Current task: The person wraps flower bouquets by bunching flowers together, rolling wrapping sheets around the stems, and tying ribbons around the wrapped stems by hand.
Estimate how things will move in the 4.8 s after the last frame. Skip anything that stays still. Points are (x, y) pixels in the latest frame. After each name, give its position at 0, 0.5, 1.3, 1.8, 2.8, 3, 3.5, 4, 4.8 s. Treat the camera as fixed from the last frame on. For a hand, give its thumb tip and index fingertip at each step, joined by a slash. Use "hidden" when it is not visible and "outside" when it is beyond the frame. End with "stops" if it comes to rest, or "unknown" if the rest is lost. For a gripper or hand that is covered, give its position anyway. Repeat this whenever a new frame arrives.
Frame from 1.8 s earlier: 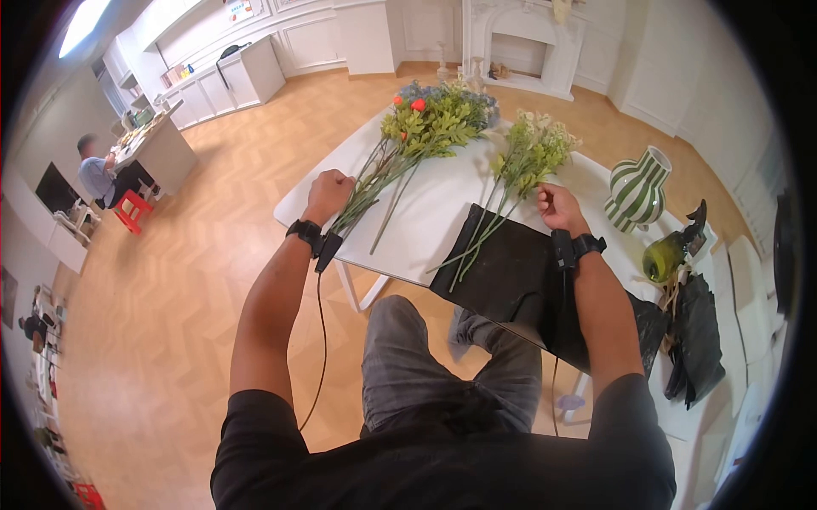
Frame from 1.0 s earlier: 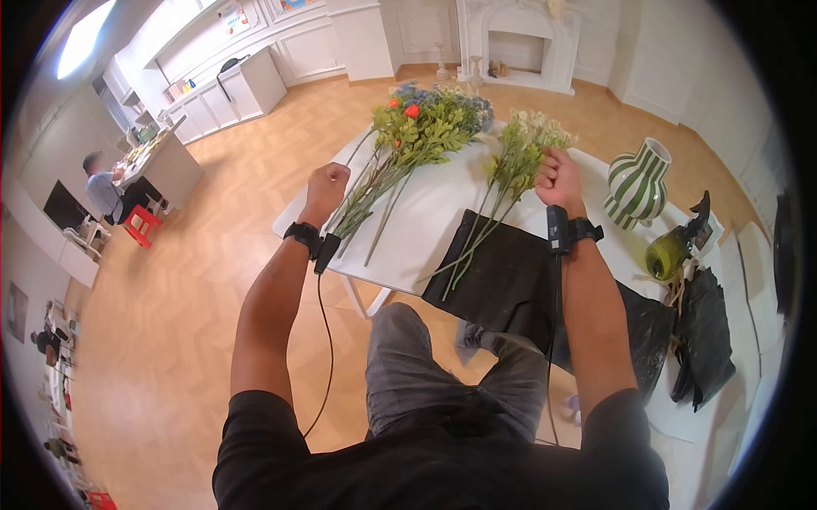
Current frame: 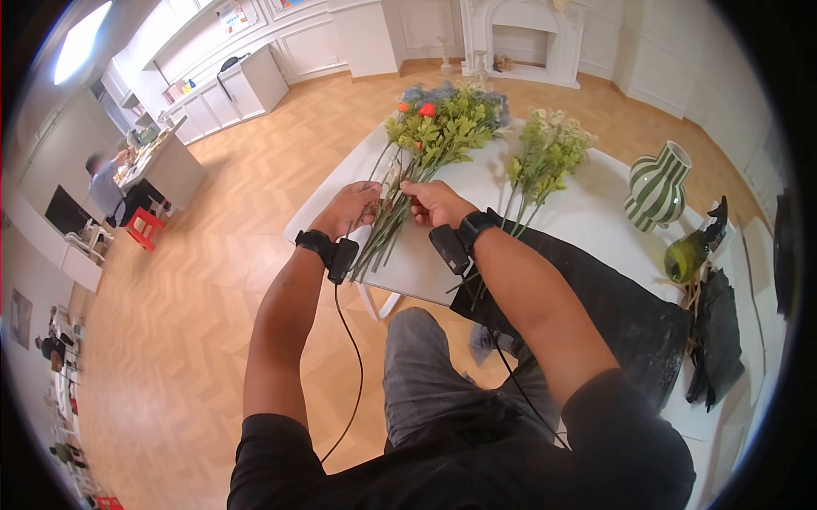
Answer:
mixed flower bunch with red blooms: (423, 156) (454, 147) (466, 145) (473, 133) (470, 130) (456, 132) (417, 151) stops
white lily stem: (384, 204) (361, 189) (364, 202) (372, 202) stops
blue flower stem: (426, 171) (426, 171) (426, 171) (426, 171) (381, 123) (352, 110) (378, 150) (376, 149) (538, 146)
left hand: (381, 190)/(383, 192) (364, 187)/(368, 191) (366, 207)/(361, 198) (396, 205)/(385, 190) (359, 167)/(357, 170) (337, 174)/(342, 176) (354, 198)/(361, 201) (350, 195)/(355, 197) (501, 214)/(495, 219)
right hand: (402, 187)/(405, 194) (450, 177)/(444, 183) (445, 168)/(449, 178) (457, 152)/(460, 160) (455, 150)/(456, 163) (436, 154)/(438, 165) (404, 176)/(424, 173) (421, 186)/(430, 201) (527, 174)/(526, 190)

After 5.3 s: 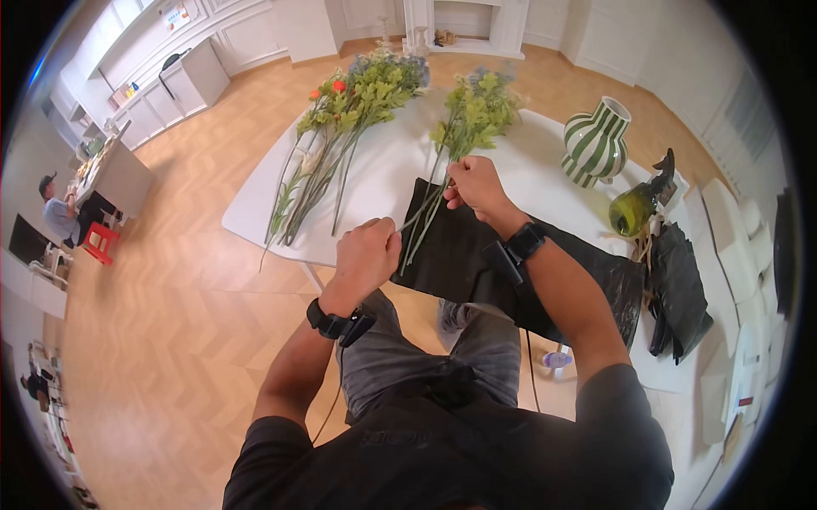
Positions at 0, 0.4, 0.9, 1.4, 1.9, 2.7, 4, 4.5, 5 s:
blue flower stem: (461, 148) (454, 143) (459, 147) (467, 146) (450, 141) (444, 139) (451, 146) stops
leafy bouquet with cream flowers: (458, 148) (432, 133) (456, 140) (510, 147) (417, 135) (394, 133) (441, 139) (422, 155) (440, 149)
left hand: (398, 237)/(389, 242) (407, 232)/(403, 239) (412, 234)/(409, 238) (422, 232)/(420, 234) (419, 233)/(416, 240) (420, 237)/(410, 239) (417, 230)/(407, 243) (417, 236)/(408, 243) (409, 207)/(396, 211)
right hand: (449, 167)/(451, 179) (443, 174)/(442, 184) (438, 180)/(443, 188) (446, 178)/(444, 189) (434, 177)/(438, 190) (430, 186)/(436, 197) (433, 203)/(436, 215) (432, 213)/(433, 224) (430, 213)/(433, 225)

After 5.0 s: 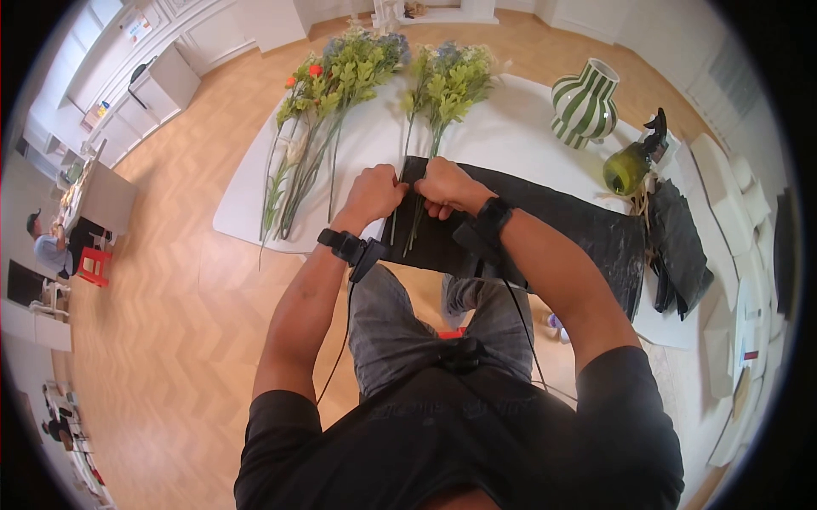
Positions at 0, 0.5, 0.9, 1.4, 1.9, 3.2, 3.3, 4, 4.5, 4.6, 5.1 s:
black wrapping sheet: (516, 233) (516, 233) (516, 233) (516, 233) (516, 233) (510, 240) (511, 236) (510, 234) (507, 234) (507, 236) (492, 238)
left hand: (402, 184)/(389, 189) (404, 187)/(391, 194) (400, 183)/(389, 191) (411, 193)/(403, 192) (411, 224)/(403, 208) (405, 228)/(398, 221) (404, 227)/(398, 222) (401, 229)/(398, 211) (403, 226)/(390, 211) (403, 227)/(389, 214) (382, 207)/(373, 196)
right hand: (425, 188)/(429, 200) (423, 192)/(428, 203) (423, 195)/(429, 208) (426, 197)/(429, 209) (416, 192)/(428, 204) (412, 178)/(395, 176) (414, 179)/(395, 180) (420, 183)/(408, 182) (419, 184)/(410, 180) (420, 183)/(411, 180) (409, 170)/(402, 168)

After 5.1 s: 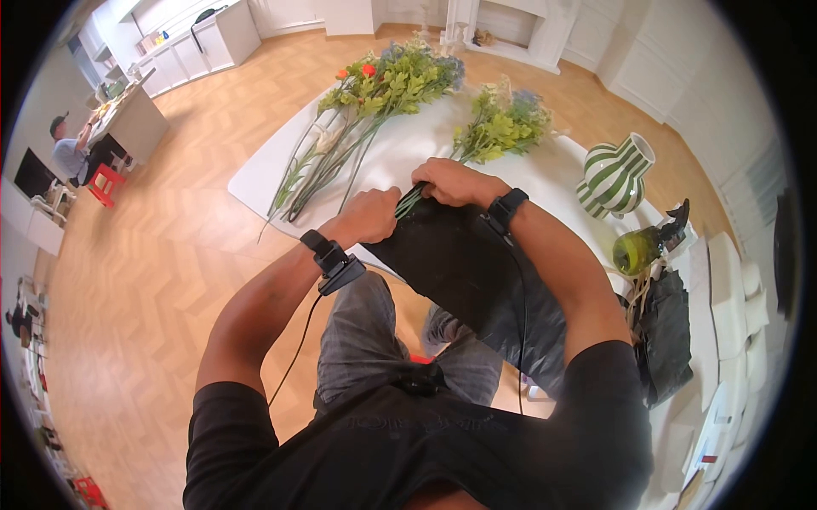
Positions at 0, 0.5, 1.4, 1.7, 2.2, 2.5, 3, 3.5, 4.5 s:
left hand: (391, 220)/(386, 207) (385, 204)/(385, 196) (388, 209)/(381, 191) (388, 206)/(384, 190) (385, 204)/(386, 191) (383, 207)/(385, 201) (385, 207)/(374, 196) (383, 212)/(380, 205) (392, 210)/(392, 207)
right hand: (427, 193)/(422, 189) (426, 184)/(418, 176) (430, 168)/(424, 168) (431, 168)/(426, 167) (435, 168)/(430, 168) (434, 177)/(433, 175) (440, 177)/(436, 177) (442, 176)/(435, 177) (432, 175)/(432, 171)

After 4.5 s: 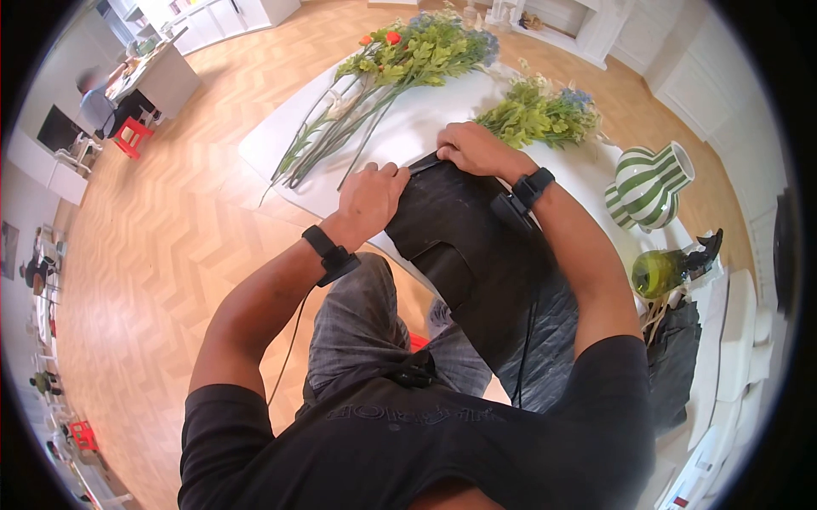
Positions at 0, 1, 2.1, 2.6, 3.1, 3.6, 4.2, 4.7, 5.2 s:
black wrapping sheet: (486, 280) (485, 273) (476, 264) (477, 264) (480, 266) stops
left hand: (395, 187)/(396, 183) (401, 179)/(390, 177) (386, 154)/(389, 151) (400, 153)/(399, 152) (400, 160)/(398, 160) (397, 172)/(409, 162) (406, 151)/(394, 154) (415, 158)/(412, 157) (397, 155)/(388, 152)

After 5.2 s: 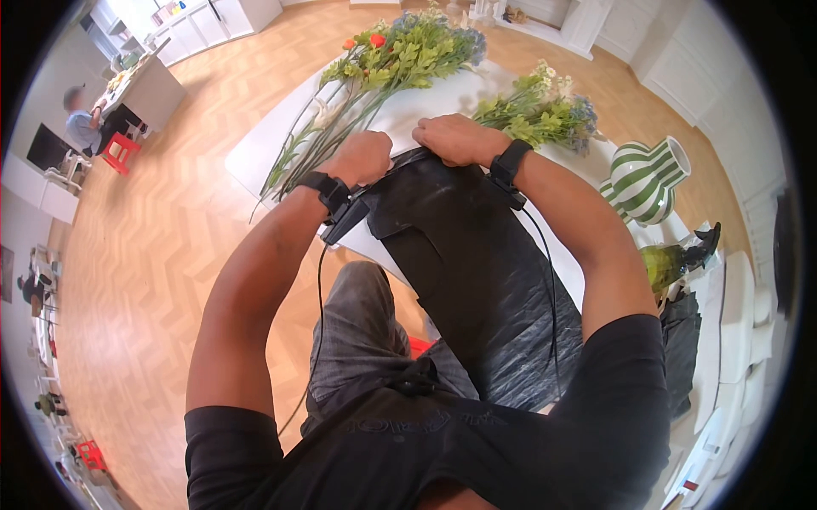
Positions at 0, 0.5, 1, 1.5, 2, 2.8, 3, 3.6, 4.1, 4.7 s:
leafy bouquet with cream flowers: (488, 120) (489, 122) (489, 123) (488, 117) (486, 122) (485, 124) (486, 124) (491, 125) (490, 129) (487, 138)
black wrapping sheet: (480, 274) (479, 277) (481, 279) (480, 276) (481, 280) (479, 279) (479, 280) (482, 282) (482, 286) (476, 291)
left hand: (387, 163)/(377, 160) (384, 172)/(382, 161) (398, 169)/(398, 167) (400, 171)/(399, 170) (392, 190)/(393, 183) (382, 167)/(386, 159) (384, 172)/(390, 164) (404, 176)/(405, 166) (405, 195)/(395, 196) (395, 173)/(396, 168)
right hand: (438, 148)/(430, 142) (441, 148)/(432, 143) (432, 149)/(432, 148) (430, 146)/(427, 143) (436, 154)/(430, 151) (432, 154)/(432, 153) (436, 154)/(433, 152) (434, 155)/(426, 150) (436, 155)/(433, 153) (446, 181)/(432, 164)

